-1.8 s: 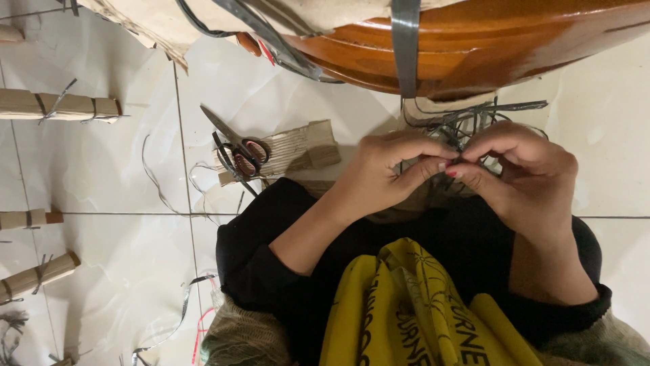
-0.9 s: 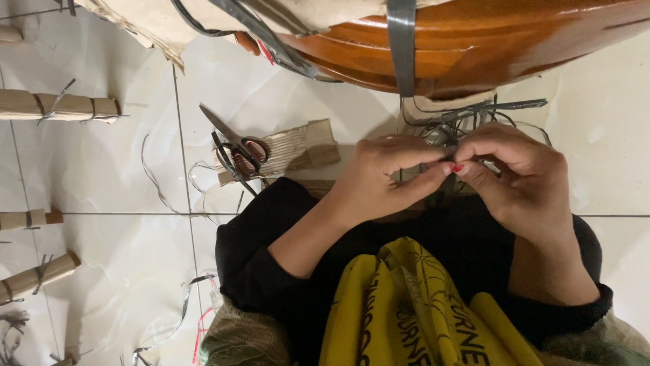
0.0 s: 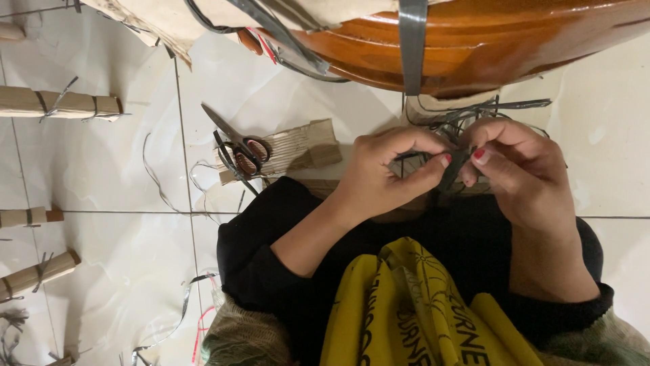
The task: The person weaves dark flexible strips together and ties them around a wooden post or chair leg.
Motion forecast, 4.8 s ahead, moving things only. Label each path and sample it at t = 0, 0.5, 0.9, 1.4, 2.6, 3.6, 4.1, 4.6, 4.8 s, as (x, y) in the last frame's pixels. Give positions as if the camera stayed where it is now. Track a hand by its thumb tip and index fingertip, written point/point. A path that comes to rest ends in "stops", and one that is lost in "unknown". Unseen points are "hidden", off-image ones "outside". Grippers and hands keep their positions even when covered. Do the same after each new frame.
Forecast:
left hand: (448, 159)/(446, 157) (454, 170)/(448, 162) (457, 175)/(451, 167) (455, 177)/(453, 164) (455, 176)/(451, 164) stops
right hand: (476, 150)/(470, 159) (475, 144)/(474, 149) (472, 145)/(472, 145) (473, 150)/(477, 158) (472, 151)/(474, 154) (468, 153)/(467, 153) (468, 150)/(471, 155) (466, 155)/(466, 146) (455, 159)/(466, 148)

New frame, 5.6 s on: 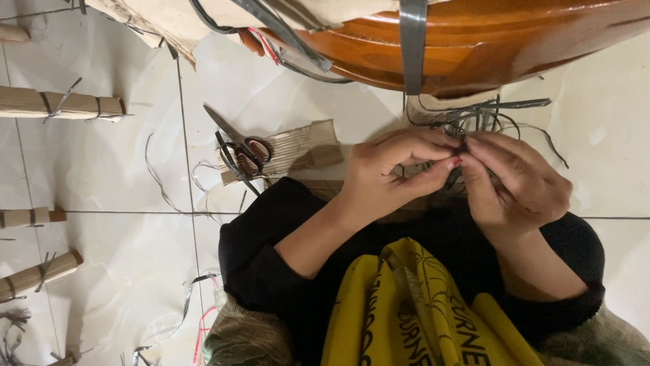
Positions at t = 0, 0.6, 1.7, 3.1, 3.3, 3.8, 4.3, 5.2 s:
dark plastic raffia strip: (460, 151) (459, 153) (452, 172) (446, 156) (425, 146) (336, 128) (431, 161) (393, 124)
left hand: (455, 167)/(452, 152) (447, 171)/(448, 113) (445, 175)/(436, 172) (419, 172)/(423, 147) (405, 154)/(396, 162) (332, 121)/(328, 135) (458, 183)/(452, 167) (427, 139)/(414, 114)
right hand: (462, 151)/(471, 143) (467, 146)/(464, 149) (462, 161)/(466, 167) (562, 105)/(550, 109) (551, 124)/(530, 125) (463, 133)/(474, 144) (505, 171)/(490, 177) (462, 197)/(444, 185)

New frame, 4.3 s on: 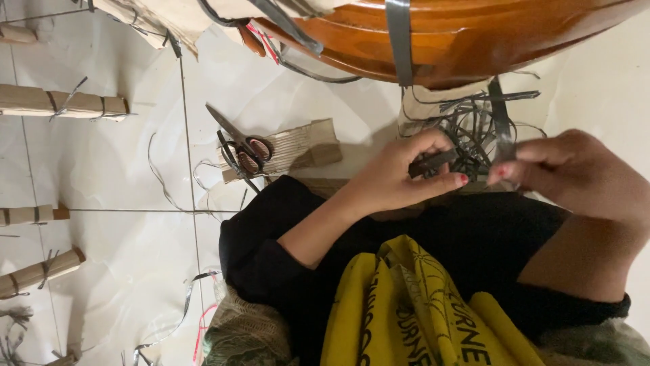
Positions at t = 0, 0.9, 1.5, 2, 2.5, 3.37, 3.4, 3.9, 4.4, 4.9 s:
dark plastic raffia strip: (432, 163) (394, 126) (412, 151) (450, 162) (448, 160) (448, 159) (448, 159) (447, 163) (444, 161) (443, 153)
left hand: (458, 184)/(452, 168) (428, 140)/(415, 116) (393, 154)/(390, 143) (444, 181)/(438, 146) (438, 169)/(443, 159) (439, 168)/(441, 160) (439, 169)/(442, 160) (443, 173)/(444, 165) (439, 166)/(440, 164) (411, 139)/(420, 141)
right hand: (505, 172)/(491, 179) (463, 199)/(445, 187) (520, 175)/(489, 145) (455, 179)/(455, 177) (456, 172)/(450, 147) (458, 161)/(455, 157) (458, 159)/(456, 157) (456, 164)/(452, 156) (453, 163)/(450, 160) (494, 160)/(494, 162)

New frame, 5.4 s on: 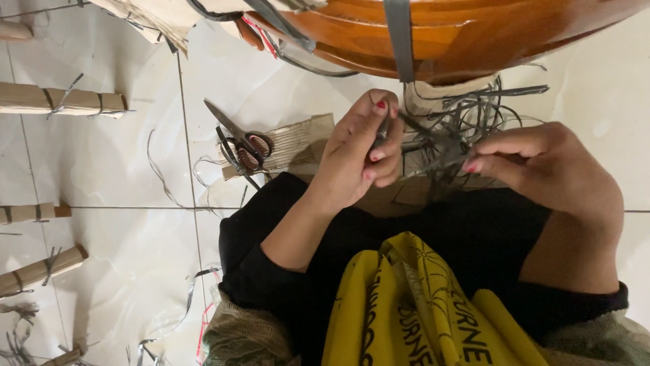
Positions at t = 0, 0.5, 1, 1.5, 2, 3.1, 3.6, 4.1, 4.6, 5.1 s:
dark plastic raffia strip: (421, 134) (407, 164) (422, 172) (411, 175) hidden hidden hidden hidden hidden hidden
dark plastic raffia strip: hidden hidden hidden hidden (376, 148) (422, 134) (426, 134) (428, 137) hidden hidden
dark plastic raffia strip: (318, 71) (318, 71) (318, 71) (318, 71) (318, 71) (318, 71) (318, 71) (318, 71) (318, 71) (356, 62)
left hand: (381, 106)/(396, 121) (379, 158)/(364, 180) (415, 186)/(389, 199) (414, 195)/(406, 185) (378, 149)/(365, 149) (416, 168)/(422, 136) (416, 150)/(423, 145) (416, 147)/(426, 146) (392, 179)/(383, 168) (445, 199)/(435, 191)
right hand: (470, 174)/(470, 171) (523, 151)/(500, 171) (429, 207)/(418, 180) (425, 148)/(424, 158) (469, 139)/(490, 143) (433, 154)/(428, 152) (441, 154)/(435, 155) (443, 156)/(436, 157) (464, 178)/(462, 176) (365, 94)/(366, 63)

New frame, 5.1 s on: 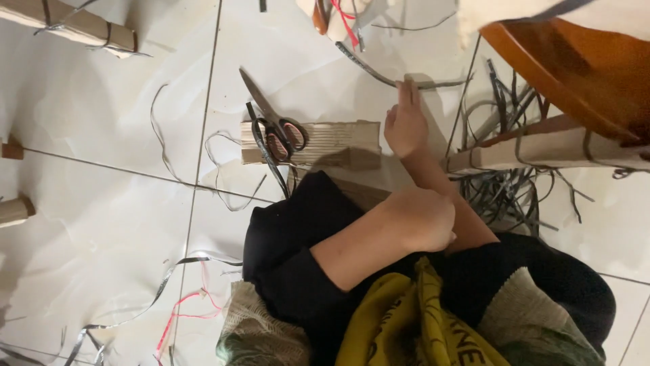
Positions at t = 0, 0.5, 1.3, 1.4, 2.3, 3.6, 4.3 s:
dark plastic raffia strip: (402, 84) (377, 165) (487, 315) (486, 319) hidden hidden (575, 334)
left hand: (445, 226)/(433, 216) (429, 192)/(402, 204) (436, 236)/(447, 216) (441, 232)/(449, 218) (444, 210)/(436, 213) (455, 215)/(465, 207) (460, 215)/(461, 205)
right hand: (392, 113)/(398, 84) (412, 179)/(411, 174) (412, 255)/(406, 246) (407, 254)/(402, 252) (458, 207)/(474, 201) (461, 208)/(488, 201) (459, 202)/(463, 209)

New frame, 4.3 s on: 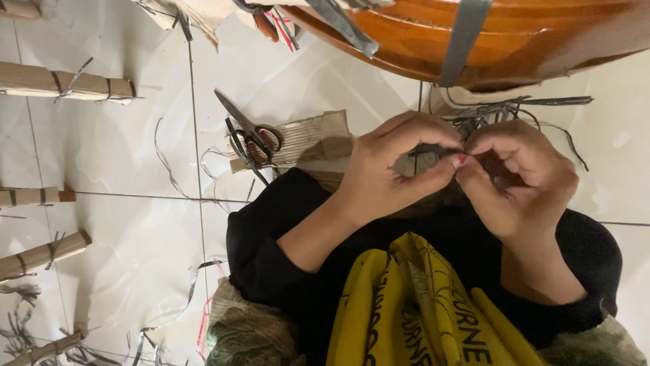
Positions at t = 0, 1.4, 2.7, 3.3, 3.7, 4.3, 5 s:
dark plastic raffia strip: (453, 153) (465, 167) (464, 164) (452, 170) (423, 147) (449, 158) (459, 142)
left hand: (460, 158)/(459, 146) (454, 162)/(462, 154) (454, 158)/(465, 151) (415, 131)/(432, 133) (389, 122)/(399, 121) (398, 164)/(398, 172) (450, 137)/(457, 134)
right hand: (464, 149)/(467, 155) (465, 172)/(475, 164) (474, 160)/(480, 162) (519, 145)/(517, 142) (487, 153)/(487, 130) (601, 137)/(597, 136) (480, 145)/(484, 120)

